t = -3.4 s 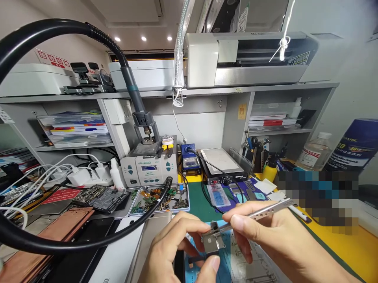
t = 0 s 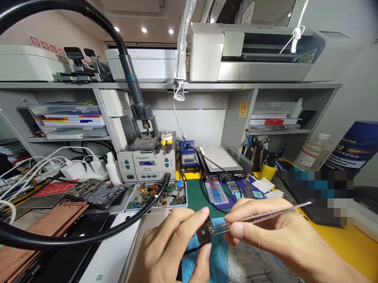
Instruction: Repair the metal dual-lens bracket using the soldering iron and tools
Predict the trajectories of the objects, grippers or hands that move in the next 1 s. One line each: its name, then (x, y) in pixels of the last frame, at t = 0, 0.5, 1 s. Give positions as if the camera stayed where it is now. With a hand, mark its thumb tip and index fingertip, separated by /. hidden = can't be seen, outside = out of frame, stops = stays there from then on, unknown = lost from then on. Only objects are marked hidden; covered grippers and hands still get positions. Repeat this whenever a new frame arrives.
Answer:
right hand: (231, 231)/(228, 233) (230, 228)/(230, 237) (228, 221)/(227, 234)

